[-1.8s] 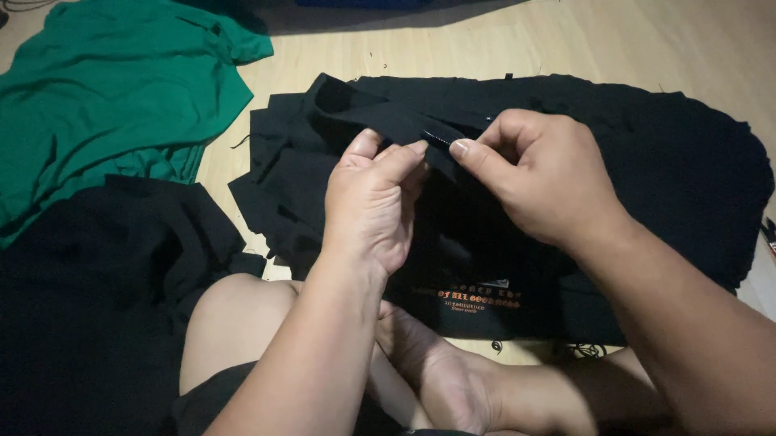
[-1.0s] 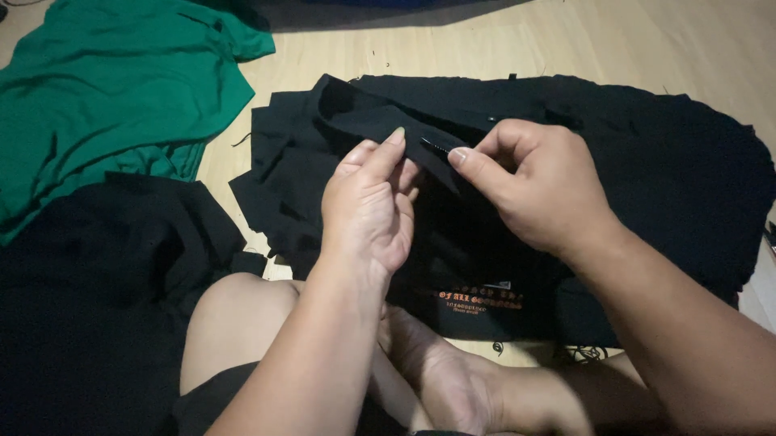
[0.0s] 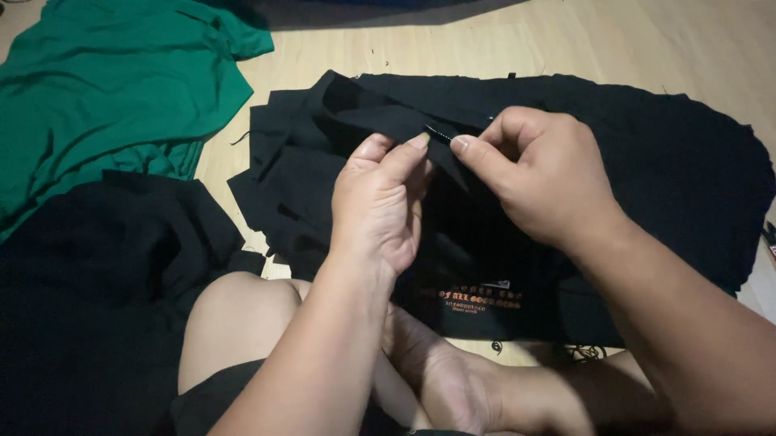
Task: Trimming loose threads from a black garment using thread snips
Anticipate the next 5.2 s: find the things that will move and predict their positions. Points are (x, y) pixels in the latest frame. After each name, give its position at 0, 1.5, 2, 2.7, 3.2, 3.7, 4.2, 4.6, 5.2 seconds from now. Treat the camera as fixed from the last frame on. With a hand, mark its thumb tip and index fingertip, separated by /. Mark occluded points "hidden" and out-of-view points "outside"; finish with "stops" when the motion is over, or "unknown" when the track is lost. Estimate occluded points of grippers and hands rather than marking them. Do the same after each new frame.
black thread snips: (449, 140) (445, 144) (451, 142) (444, 146) (464, 134) (449, 146) (446, 151) stops
left hand: (429, 139)/(411, 139) (389, 116)/(397, 141) (421, 128)/(378, 164) (428, 139)/(395, 168) (413, 129)/(385, 158) (427, 141)/(385, 173) (409, 131)/(390, 149) (411, 135)/(372, 172) (410, 133)/(376, 169)
right hand: (458, 143)/(484, 170) (455, 148)/(482, 173) (462, 145)/(487, 166) (454, 147)/(477, 169) (473, 136)/(489, 173) (462, 150)/(482, 172) (457, 152)/(480, 177) stops

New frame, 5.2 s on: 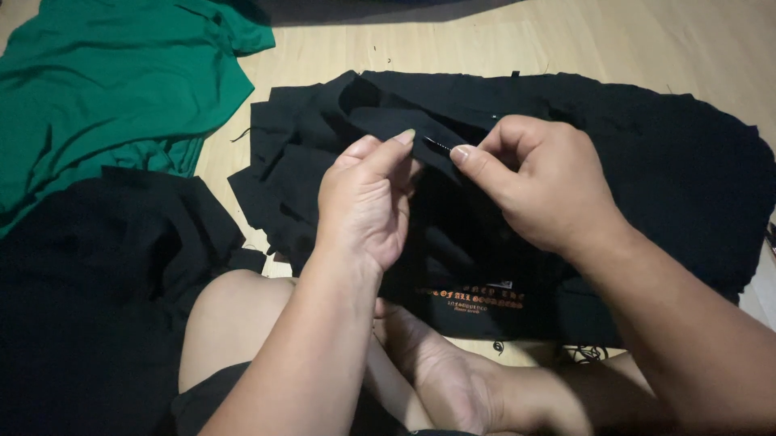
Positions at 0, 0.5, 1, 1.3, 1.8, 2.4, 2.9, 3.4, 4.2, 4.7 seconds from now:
black thread snips: (447, 150) (438, 145) (437, 149) (441, 142) (445, 141) (502, 166) (544, 182) (566, 133) (512, 198) (548, 157)
black garment: (513, 185) (511, 185) (511, 186) (513, 184) (514, 185) (511, 190) (520, 193) (524, 193) stops
left hand: (415, 132)/(381, 169) (408, 132)/(391, 149) (405, 132)/(375, 171) (420, 136)/(381, 173) (430, 145)/(399, 175) (368, 179)/(360, 172) (328, 154)/(321, 151) (391, 139)/(405, 149) (337, 112)/(375, 110) (493, 124)/(481, 159)
right hand: (458, 153)/(481, 176) (447, 145)/(475, 174) (448, 151)/(474, 175) (452, 145)/(478, 170) (455, 151)/(474, 156) (483, 195)/(482, 188) (519, 194)/(534, 217) (538, 144)/(552, 175) (460, 211)/(490, 177) (507, 185)/(516, 175)

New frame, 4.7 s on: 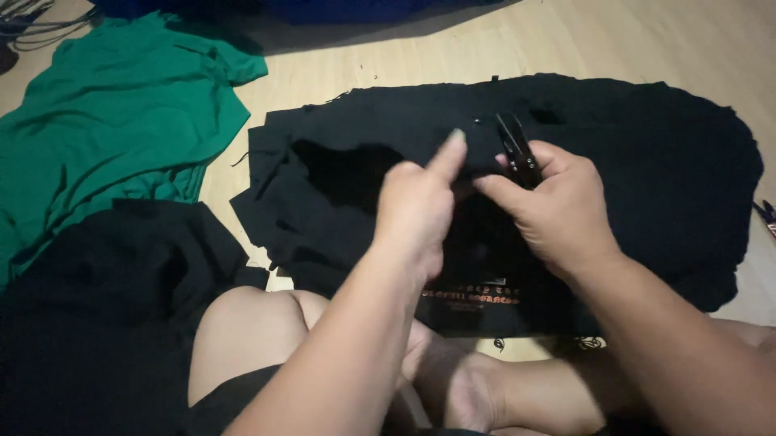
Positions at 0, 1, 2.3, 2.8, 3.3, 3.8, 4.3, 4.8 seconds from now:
black thread snips: (519, 153) (537, 120) (490, 148) (494, 138) (497, 136) (490, 135) stops
left hand: (459, 126)/(456, 160) (383, 110)/(350, 111) (449, 127)/(411, 149) (453, 122)/(426, 131) (456, 120)/(421, 137) (463, 130)/(432, 134) (458, 131)/(423, 115) (451, 124)/(424, 130)
right hand: (484, 182)/(491, 172) (530, 133)/(523, 141) (495, 154)/(492, 149) (500, 144)/(490, 158) (504, 143)/(501, 158) (499, 143)/(498, 156) (494, 142)/(491, 154) (494, 142)/(486, 156)

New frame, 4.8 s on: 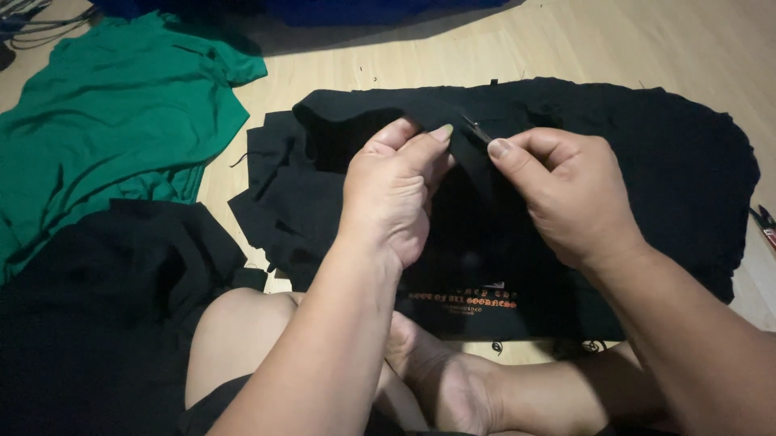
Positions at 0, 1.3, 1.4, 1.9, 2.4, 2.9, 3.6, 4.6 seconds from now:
black thread snips: (485, 138) (488, 140) (492, 137) (508, 117) (502, 173) (546, 183) (531, 175) (570, 174)
left hand: (450, 128)/(423, 134) (460, 137)/(433, 152) (457, 135)/(431, 152) (462, 152)/(440, 129) (414, 152)/(400, 154) (394, 150)/(403, 163) (470, 166)/(456, 173) (334, 106)/(391, 98)
right hand: (493, 147)/(485, 160) (495, 146)/(489, 171) (501, 141)/(498, 174) (476, 139)/(482, 151) (474, 205)/(476, 190) (520, 182)/(531, 194) (521, 184)/(522, 185) (570, 135)/(569, 117)

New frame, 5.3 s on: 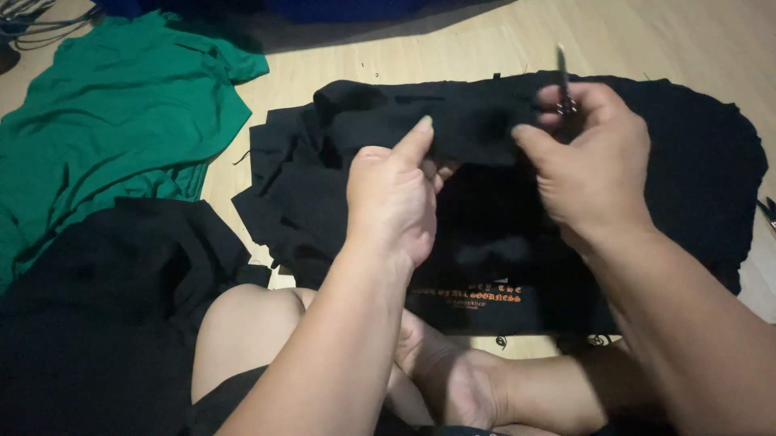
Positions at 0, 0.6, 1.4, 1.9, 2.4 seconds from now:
black thread snips: (566, 97) (550, 80) (541, 97) (528, 116) (548, 125)
left hand: (431, 117)/(432, 140) (389, 116)/(396, 127) (366, 103)/(391, 99) (438, 111)/(426, 135) (448, 113)/(426, 131)
right hand: (520, 129)/(538, 99) (506, 100)/(506, 93) (527, 121)/(514, 108) (509, 137)/(503, 121) (494, 132)/(486, 97)

